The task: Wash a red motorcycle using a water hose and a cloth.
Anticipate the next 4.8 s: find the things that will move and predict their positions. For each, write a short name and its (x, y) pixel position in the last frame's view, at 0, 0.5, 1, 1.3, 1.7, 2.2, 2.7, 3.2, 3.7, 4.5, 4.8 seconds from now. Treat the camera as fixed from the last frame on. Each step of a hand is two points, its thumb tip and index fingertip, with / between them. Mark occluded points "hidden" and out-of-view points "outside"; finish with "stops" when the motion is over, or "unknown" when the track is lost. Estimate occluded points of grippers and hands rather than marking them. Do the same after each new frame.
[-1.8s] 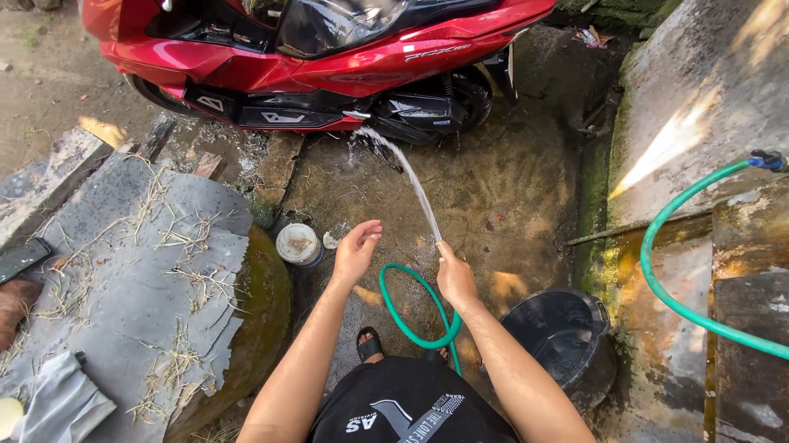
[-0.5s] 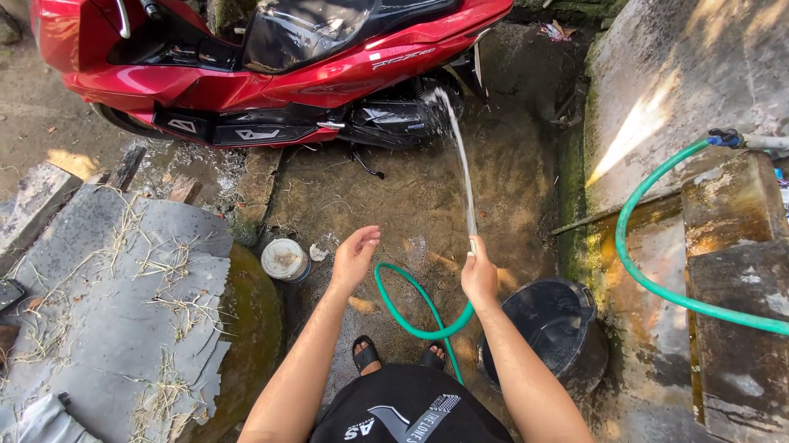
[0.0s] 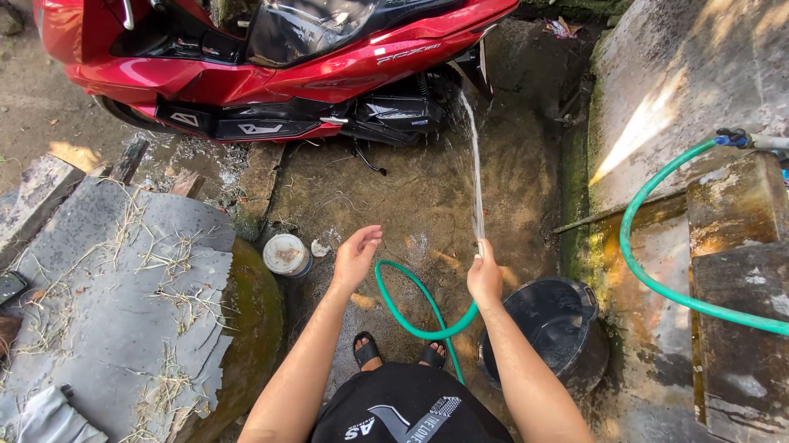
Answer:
long green water hose: (452, 331) (454, 326) (454, 323) (456, 321) (458, 323) (456, 322) (460, 316) (464, 309) (464, 297) (471, 290) (471, 293)
left hand: (374, 242)/(377, 228) (377, 240)/(381, 226) (381, 236)/(386, 222) (382, 236)/(387, 222) (387, 234)/(391, 221) (387, 234)/(391, 220) (388, 233)/(392, 220) (386, 238)/(390, 224) (379, 244)/(381, 229) (383, 243)/(386, 228) (386, 240)/(390, 226)
right hand: (477, 257)/(481, 238) (481, 255)/(488, 234) (481, 251)/(486, 230) (485, 249)/(491, 228) (485, 251)/(491, 228) (482, 252)/(487, 228) (490, 247)/(495, 222) (493, 241)/(500, 219) (491, 231)/(499, 205) (499, 224)/(506, 202) (503, 227)/(510, 205)

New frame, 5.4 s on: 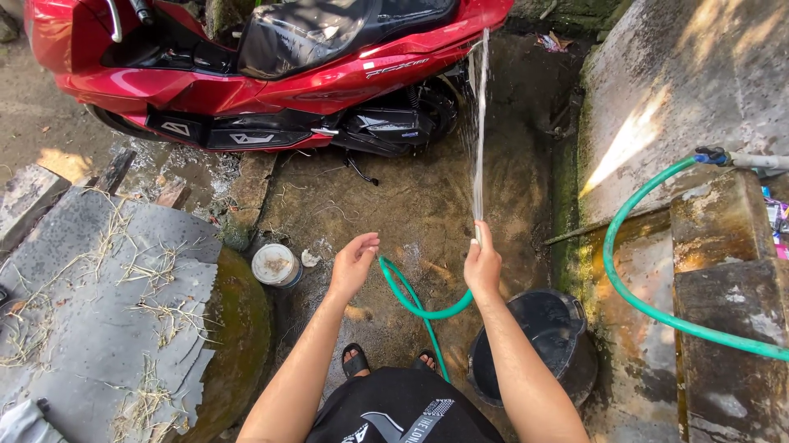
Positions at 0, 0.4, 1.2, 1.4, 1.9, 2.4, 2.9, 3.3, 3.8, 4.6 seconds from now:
long green water hose: (451, 311) (445, 318) (433, 321) (444, 318) (449, 300) (423, 295) (426, 283) (440, 252) (456, 204) (428, 184)
left hand: (372, 249)/(375, 235) (368, 248)/(371, 234) (347, 249)/(348, 234) (354, 247)/(354, 233) (372, 236)/(374, 220) (349, 243)/(350, 228) (336, 239)/(338, 224) (361, 202)/(364, 190) (382, 157)/(385, 144) (377, 135)/(383, 124)
right hand: (474, 241)/(479, 219) (448, 245)/(448, 221) (424, 245)/(420, 222) (444, 241)/(444, 217) (452, 221)/(454, 195) (414, 214)/(409, 189) (436, 199)/(437, 174) (456, 163)/(459, 140) (480, 129)/(487, 107) (444, 109)/(450, 89)

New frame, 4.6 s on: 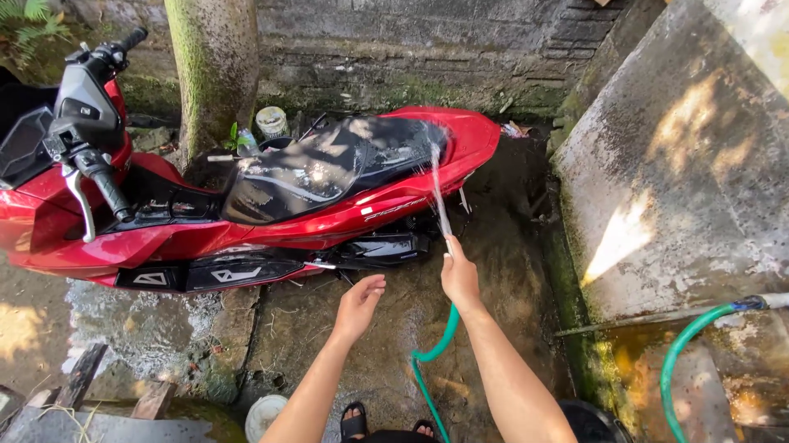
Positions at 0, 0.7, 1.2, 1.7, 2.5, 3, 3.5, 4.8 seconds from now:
long green water hose: (443, 345) (438, 341) outside outside outside outside outside outside
left hand: (377, 292)/(381, 277) (440, 354)/(439, 356) outside outside outside outside outside outside
right hand: (446, 256)/(449, 233) (462, 286)/(474, 267) outside outside outside outside outside outside

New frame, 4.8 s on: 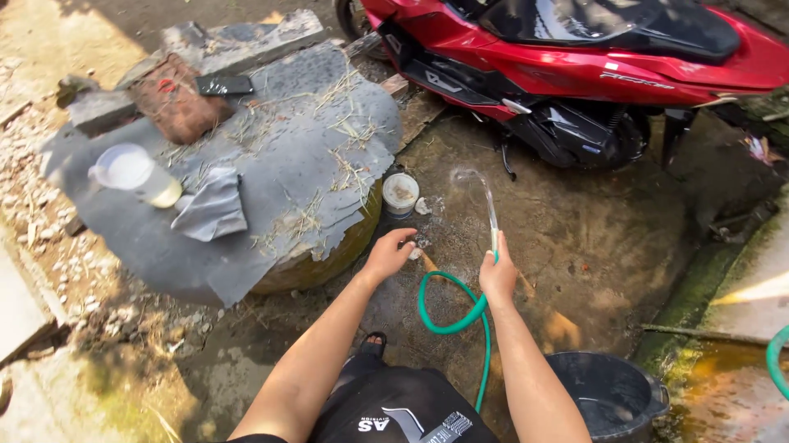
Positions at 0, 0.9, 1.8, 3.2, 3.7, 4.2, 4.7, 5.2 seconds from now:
long green water hose: (464, 324) (432, 335) (422, 348) (570, 372) (572, 349) (585, 349) (584, 352) (583, 364)
grey cloth: (212, 206) (212, 206) (278, 177) (691, 282) (729, 266) (714, 265) (706, 261) (712, 283)
left hand: (414, 245)/(416, 231) (319, 243)/(306, 223) (282, 198)/(278, 187) (624, 254)/(631, 254) (644, 242)/(660, 239) (669, 250)/(665, 247) (651, 244)/(653, 237) (657, 264)/(658, 259)
right hand: (491, 253)/(504, 229) (428, 263)/(431, 237) (454, 286)/(471, 263) (653, 324)/(679, 310) (656, 310)/(686, 297) (665, 306)/(690, 291) (674, 312)/(705, 302) (674, 333)/(705, 325)

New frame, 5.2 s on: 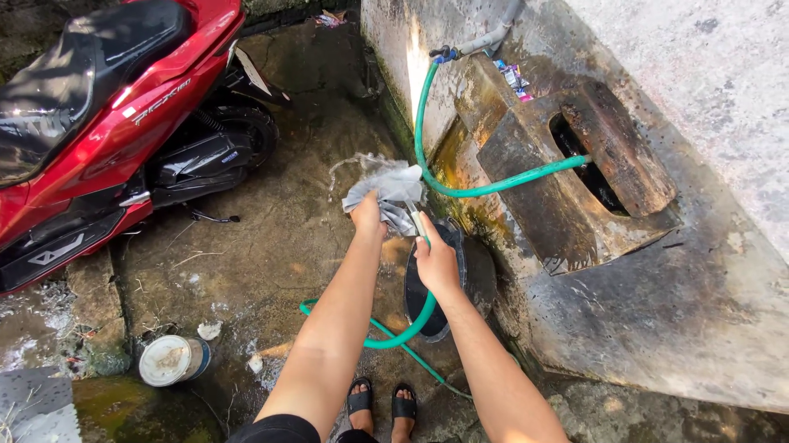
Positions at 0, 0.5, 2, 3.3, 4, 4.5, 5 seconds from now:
long green water hose: (413, 330) (413, 333) (419, 319) (435, 341) (432, 345) (427, 338) (481, 254)
grey cloth: (388, 194) (394, 193) (412, 205) (409, 204) (394, 187) (407, 189) (422, 225)
left hand: (377, 189)/(374, 183) (389, 183)/(387, 180) (413, 205)/(410, 194) (403, 181)/(409, 184) (402, 177)/(397, 181) (419, 186)/(413, 185) (432, 229)/(423, 227)
right hand: (420, 239)/(424, 211) (421, 242)/(425, 212) (433, 230)/(437, 203) (436, 252)/(439, 223) (433, 257)/(436, 227) (453, 245)/(463, 218) (575, 200)/(587, 192)

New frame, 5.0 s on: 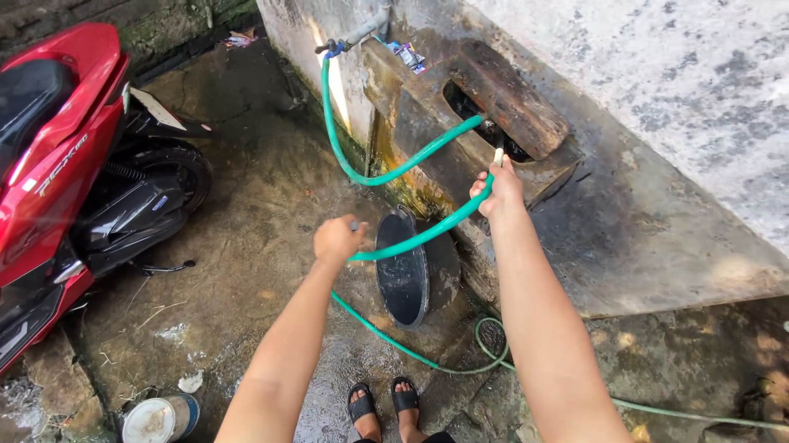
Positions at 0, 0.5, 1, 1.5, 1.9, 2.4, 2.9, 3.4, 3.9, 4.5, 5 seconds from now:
long green water hose: (422, 239) (438, 211) (441, 192) (463, 179) (427, 213) (409, 222) (408, 218) (429, 211) (446, 218) stops
grey cloth: (354, 226) (388, 250) (397, 235) (428, 217) (389, 213) (348, 272) (385, 231) (449, 177) (405, 214) (562, 321) outside
left hand: (364, 228)/(356, 227) (390, 252)/(397, 217) (407, 227)/(395, 229) (450, 198)/(429, 196) (398, 188)/(389, 195) (382, 255)/(378, 262) (411, 210)/(393, 218) (467, 158)/(450, 167) (401, 189)/(406, 191) (501, 287)/(513, 294) (619, 326)/(616, 340)
right hand: (492, 164)/(503, 153) (498, 154)/(500, 150) (485, 197)/(491, 183) (391, 231)/(390, 228) (417, 224)/(401, 231) (436, 199)/(416, 209) (458, 158)/(439, 166) (466, 243)/(461, 237) (461, 240)/(458, 232) (545, 314)/(558, 315) (705, 435)/outside

